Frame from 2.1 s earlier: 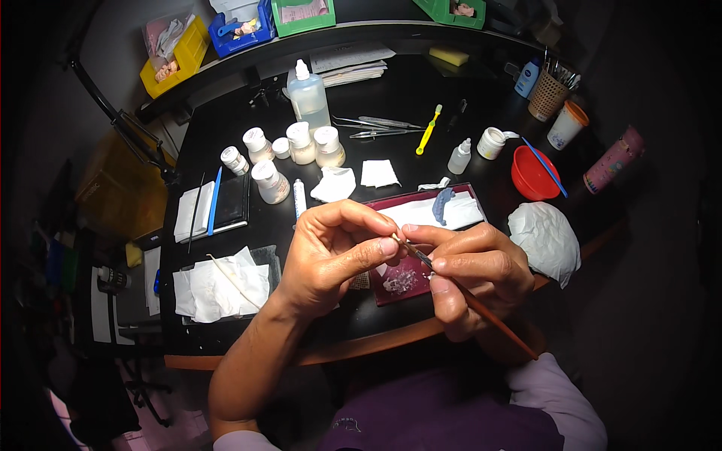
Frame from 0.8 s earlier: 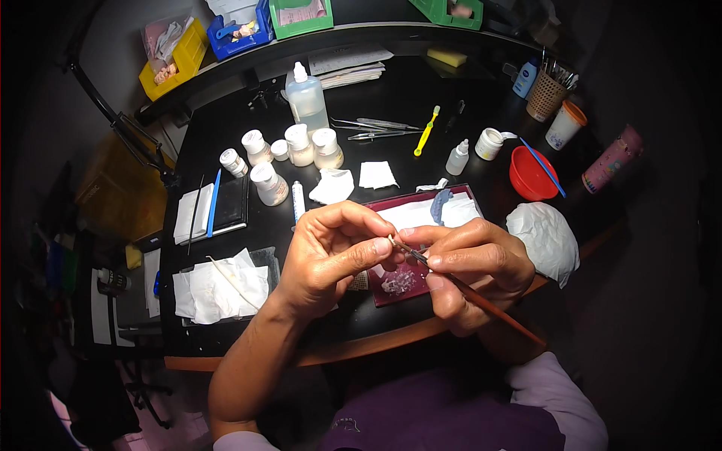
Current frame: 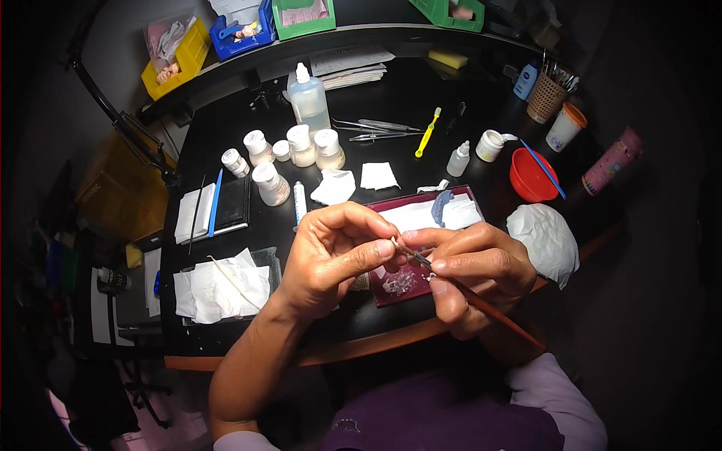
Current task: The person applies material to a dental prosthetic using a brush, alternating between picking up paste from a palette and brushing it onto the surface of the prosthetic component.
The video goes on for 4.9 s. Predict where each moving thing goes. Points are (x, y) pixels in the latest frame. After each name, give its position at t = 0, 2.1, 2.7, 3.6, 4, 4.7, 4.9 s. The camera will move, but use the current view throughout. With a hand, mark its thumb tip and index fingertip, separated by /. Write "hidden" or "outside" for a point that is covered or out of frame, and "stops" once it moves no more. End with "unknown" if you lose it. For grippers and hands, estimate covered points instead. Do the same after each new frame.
thin brush with wooden handle: (469, 297) (470, 298) (471, 298) (473, 304) (475, 304) (467, 280) (469, 277)
small ivory dental crown: (394, 240) (394, 240) (395, 240) (396, 253) (394, 250) (398, 221) (399, 220)
left hand: (383, 252)/(386, 235) (383, 253)/(386, 235) (383, 253)/(387, 235) (385, 259)/(385, 247) (383, 257)/(385, 243) (386, 226)/(390, 219) (386, 225)/(392, 217)
right hand: (435, 268)/(439, 262) (431, 268)/(437, 261) (430, 269)/(436, 263) (440, 275)/(442, 271) (443, 270)/(442, 268) (430, 251)/(431, 239) (434, 250)/(433, 239)

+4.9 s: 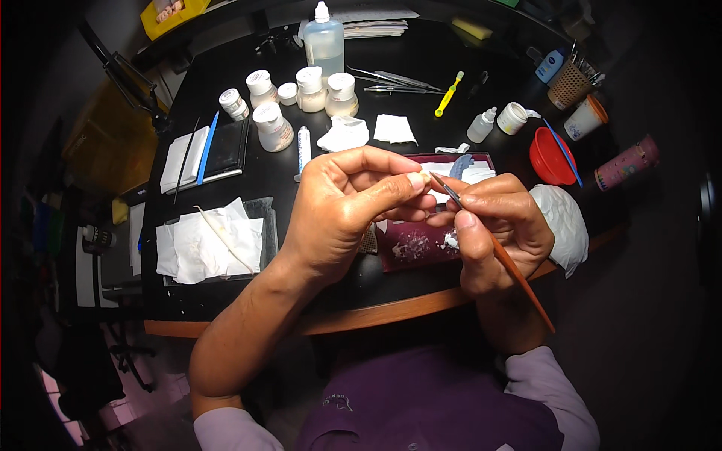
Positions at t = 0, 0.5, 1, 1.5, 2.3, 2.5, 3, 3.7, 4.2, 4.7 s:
left hand: (411, 179)/(416, 171) (418, 178)/(423, 169) (420, 178)/(423, 170) (420, 182)/(425, 170) (429, 185)/(428, 178) unknown

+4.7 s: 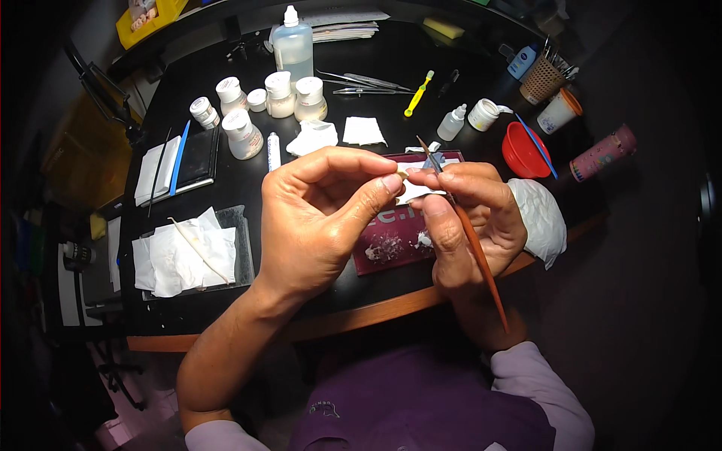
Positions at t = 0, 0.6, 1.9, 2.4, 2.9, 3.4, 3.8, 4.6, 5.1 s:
thin brush with wooden handle: (470, 232) (492, 232) (591, 231) (533, 247) (454, 288) (454, 284) (453, 284) (476, 262) (497, 225)
small ivory dental crown: (402, 176) (395, 180) (405, 189) (383, 162) (347, 121) (360, 127) (371, 133) (385, 161) (403, 192)
left hand: (395, 186)/(393, 170) (390, 186)/(387, 177) (397, 193)/(387, 162) (376, 171)/(373, 159) (332, 134)/(328, 116) (346, 139)/(343, 121) (357, 142)/(354, 125) (382, 169)/(378, 151) (395, 194)/(395, 182)
right hand: (430, 202)/(442, 179) (462, 203)/(474, 184) (570, 216)/(571, 220) (509, 224)/(493, 222) (419, 277)/(413, 270) (413, 274)/(409, 263) (409, 271)/(407, 261) (444, 254)/(440, 235) (467, 205)/(456, 188)

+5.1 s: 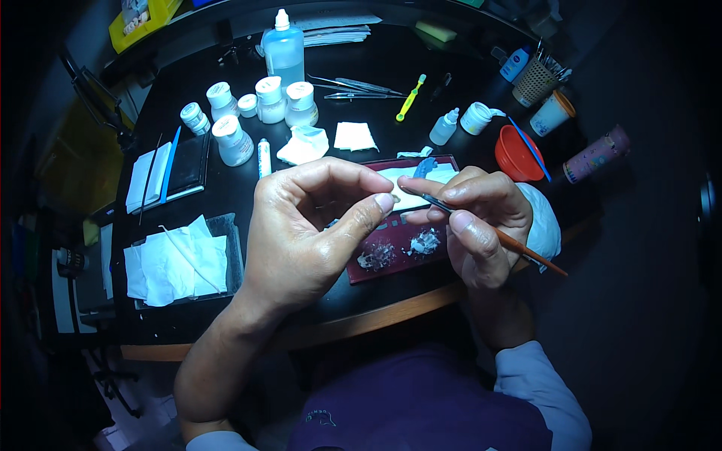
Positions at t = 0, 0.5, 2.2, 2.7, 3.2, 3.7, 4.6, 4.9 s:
thin brush with wooden handle: (492, 231) (491, 234) (491, 239) (490, 239) (491, 238) (492, 238) (465, 254) (467, 253)
small ivory dental crown: (395, 198) (397, 203) (402, 206) (402, 205) (403, 205) (403, 205) (383, 174) (385, 176)
left hand: (387, 201)/(387, 188) (391, 209)/(391, 196) (390, 215)/(392, 199) unknown
right hand: (461, 211)/(449, 194) (460, 217)/(448, 198) (459, 224)/(452, 209) (458, 226)/(451, 211) (460, 224)/(451, 210) (460, 221)/(452, 207) (427, 231)/(439, 211) (427, 230)/(441, 208)

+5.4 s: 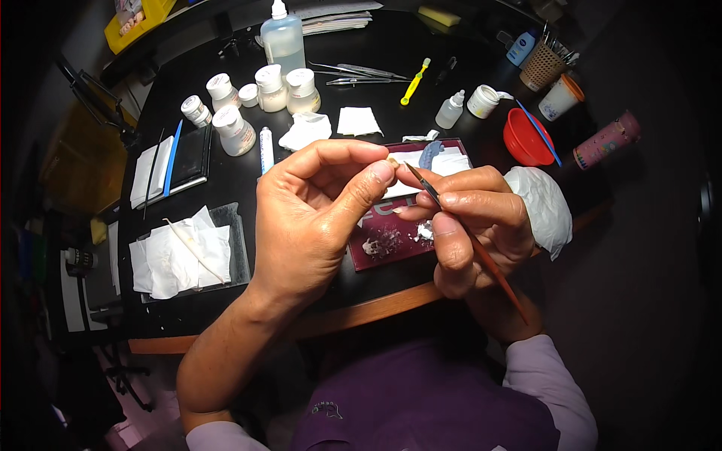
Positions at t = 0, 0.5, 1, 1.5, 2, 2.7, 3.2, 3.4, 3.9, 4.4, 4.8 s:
thin brush with wooden handle: (474, 241) (476, 241) (471, 238) (465, 241) (463, 246) (460, 246) (459, 248) (463, 249) (459, 247) (463, 250) (467, 254)
right hand: (436, 214)/(447, 191) (437, 216)/(449, 190) (438, 212)/(446, 187) (426, 213)/(440, 195) (424, 220)/(445, 200) (418, 222)/(437, 204) (415, 220)/(434, 204) (418, 220)/(437, 202) (417, 220)/(436, 204) (421, 223)/(441, 208) (423, 224)/(446, 211)

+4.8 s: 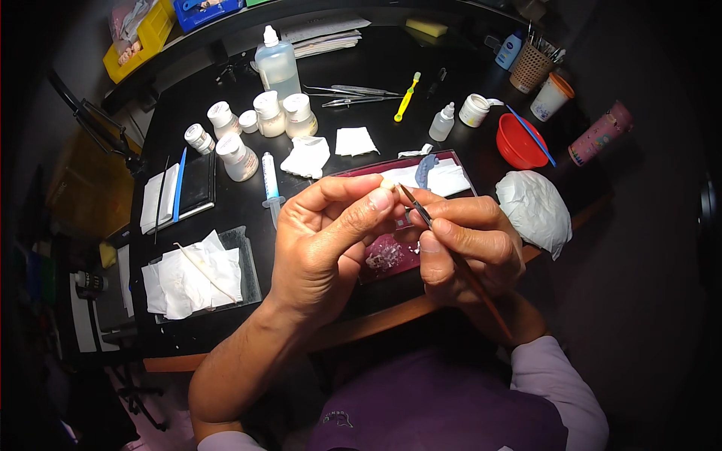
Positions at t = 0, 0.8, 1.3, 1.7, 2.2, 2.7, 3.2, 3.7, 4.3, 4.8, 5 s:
thin brush with wooden handle: (460, 262) (465, 261) (459, 261) (460, 260) (456, 271) (457, 274) (455, 274) (463, 273) (474, 271) (470, 276) (451, 288)
small ivory dental crown: (387, 184) (386, 189) (383, 187) (384, 186) (382, 193) (380, 193) (382, 196) (384, 195) (389, 207) (376, 203) (373, 195)
left hand: (369, 202)/(374, 180) (372, 207)/(372, 181) (368, 201)/(371, 181) (369, 202)/(369, 183) (372, 211)/(374, 184) (369, 210)/(369, 187) (372, 214)/(371, 187) (373, 212)/(371, 186) (381, 225)/(369, 204) (371, 219)/(359, 201) (367, 213)/(357, 196)
right hand: (418, 237)/(436, 224) (432, 230)/(441, 220) (417, 230)/(432, 223) (417, 233)/(432, 223) (423, 241)/(439, 234) (411, 244)/(432, 239) (410, 248)/(431, 239) unknown

